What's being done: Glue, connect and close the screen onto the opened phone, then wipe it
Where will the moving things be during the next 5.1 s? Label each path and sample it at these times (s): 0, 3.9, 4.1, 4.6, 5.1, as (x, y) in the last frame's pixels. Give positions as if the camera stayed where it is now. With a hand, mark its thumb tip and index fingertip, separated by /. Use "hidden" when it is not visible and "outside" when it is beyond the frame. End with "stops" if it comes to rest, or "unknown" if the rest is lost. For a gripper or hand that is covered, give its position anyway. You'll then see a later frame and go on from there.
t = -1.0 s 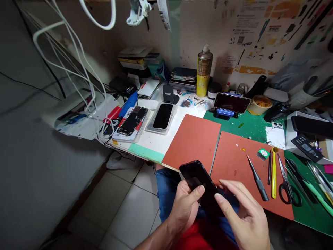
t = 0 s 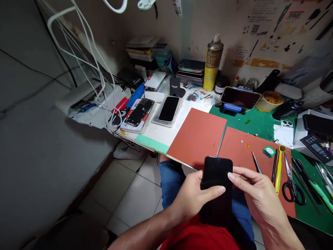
black smartphone: (216, 191) hidden (211, 132) stops
small white cleaning cloth: hidden outside (305, 194) (276, 145) (268, 95)
right hand: (229, 176)/(226, 168) outside (318, 190)/(297, 180) (280, 141)/(272, 146) (267, 86)/(268, 86)

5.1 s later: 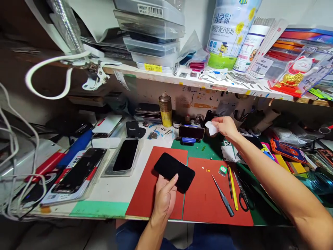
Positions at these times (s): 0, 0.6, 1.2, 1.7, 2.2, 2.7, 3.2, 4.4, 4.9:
black smartphone: (174, 172) (175, 172) (174, 171) (170, 170) (171, 184) (175, 190) (173, 194) (178, 206) (178, 209)
small white cleaning cloth: (211, 128) (197, 117) (197, 121) (203, 133) (190, 197) (197, 189) (194, 213) (190, 202) (189, 204)
left hand: (178, 173)/(170, 160) (177, 172)/(171, 162) (176, 172)/(169, 162) (174, 171)/(165, 161) (179, 185)/(164, 174) (181, 190)/(167, 177) (179, 194)/(165, 180) (184, 211)/(170, 190) (184, 215)/(176, 195)
right hand: (208, 123)/(209, 121) (197, 121)/(197, 118) (195, 128)/(194, 123) (208, 141)/(202, 136) (194, 191)/(195, 191) (200, 191)/(201, 191) (199, 199)/(201, 197) (193, 200)/(194, 198) (190, 201)/(191, 200)

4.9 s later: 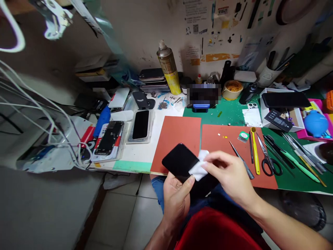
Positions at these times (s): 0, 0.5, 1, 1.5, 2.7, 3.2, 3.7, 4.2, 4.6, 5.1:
black smartphone: (189, 170) (188, 172) (191, 174) (190, 172) (194, 175) (192, 175) (189, 168) (180, 160) (175, 160) (179, 165)
small white cleaning cloth: (200, 167) (201, 171) (192, 158) (198, 164) (198, 160) (194, 160) (199, 165) (217, 171) (215, 163) (208, 167)
left hand: (195, 175)/(187, 158) (193, 176)/(188, 162) (195, 178)/(189, 162) (195, 176)/(190, 161) (198, 181)/(195, 162) (196, 181)/(191, 162) (195, 174)/(187, 158) (184, 161)/(175, 146) (179, 162)/(169, 148) (185, 165)/(174, 149)
right hand: (200, 164)/(203, 164) (200, 165)/(203, 163) (198, 164)/(202, 162) (201, 163)/(204, 163) (200, 157)/(205, 157) (199, 159)/(203, 158) (203, 164)/(206, 164) (221, 177)/(224, 174) (223, 164)/(222, 159) (211, 168)/(211, 166)

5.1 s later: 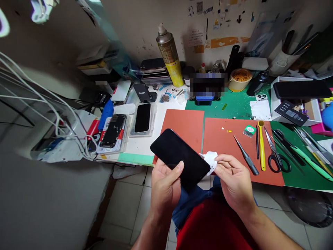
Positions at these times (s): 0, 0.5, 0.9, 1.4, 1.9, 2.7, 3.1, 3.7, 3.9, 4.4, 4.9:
black smartphone: (180, 159) (184, 161) (190, 165) (189, 164) (192, 162) (200, 168) (195, 165) (201, 169) (201, 169) (205, 176) (208, 185)
small white cleaning cloth: (211, 162) (211, 172) (209, 158) (214, 166) (216, 168) (212, 152) (213, 162) (212, 148) (214, 151) (210, 142) (214, 151)
left hand: (186, 159)/(176, 143) (191, 163)/(184, 151) (197, 168)/(190, 154) (196, 168)/(191, 154) (198, 165)/(194, 158) (204, 172)/(200, 158) (201, 167)/(198, 160) (206, 173)/(202, 158) (205, 175)/(203, 160) (207, 182)/(206, 168) (214, 193)/(214, 182)
right hand: (213, 163)/(214, 161) (214, 172)/(216, 172) (214, 166)/(213, 167) (214, 166)/(213, 168) (219, 173)/(219, 173) (214, 156)/(214, 157) (216, 168)/(216, 169) (212, 155)/(214, 155) (212, 155)/(215, 154) (210, 144)/(213, 143) (209, 156)/(211, 157)

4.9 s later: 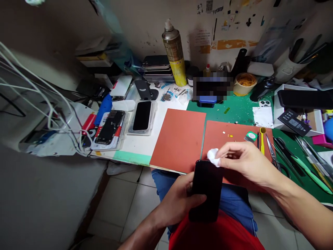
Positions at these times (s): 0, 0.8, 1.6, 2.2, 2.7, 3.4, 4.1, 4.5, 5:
black smartphone: (206, 191) (194, 161) (187, 162) (191, 167) (194, 172) (194, 174) (201, 182) (201, 183) (196, 181)
small white cleaning cloth: (214, 157) (225, 148) (214, 161) (204, 148) (210, 160) (208, 153) (198, 147) (188, 151) (202, 148)
left hand: (212, 200)/(212, 188) (147, 151)/(184, 147) (197, 165)/(186, 150) (200, 170)/(191, 155) (202, 175)/(195, 159) (203, 177)/(195, 160) (207, 186)/(203, 174) (208, 187)/(204, 177) (204, 185)/(199, 176)
right hand: (208, 161)/(210, 162) (226, 153)/(228, 150) (208, 162)/(211, 163) (204, 163)/(208, 162) (204, 156)/(207, 156) (202, 151)/(207, 151) (198, 151)/(199, 152) (198, 155)/(197, 157) (200, 153)/(201, 153)

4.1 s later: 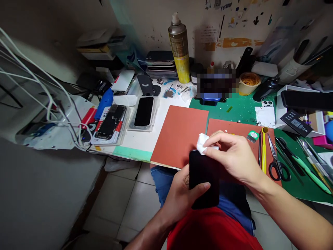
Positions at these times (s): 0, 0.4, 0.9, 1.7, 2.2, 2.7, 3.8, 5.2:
black smartphone: (204, 178) (204, 179) (199, 178) (184, 155) (177, 150) (170, 155) (167, 148) (157, 147)
small white cleaning cloth: (203, 144) (192, 147) (207, 145) (214, 164) (221, 160) (221, 158) hidden (188, 147)
left hand: (211, 182)/(206, 171) (212, 184)/(207, 174) (207, 182)/(202, 173) (194, 154)/(187, 147) (185, 148)/(173, 136) (178, 154)/(166, 140) (172, 143)/(163, 131) (162, 140)/(149, 131)
right hand: (203, 148)/(204, 149) (203, 151)/(202, 153) (204, 150)/(206, 149) (212, 171)/(214, 171) (227, 164)/(227, 162) (227, 160)/(227, 148) unknown

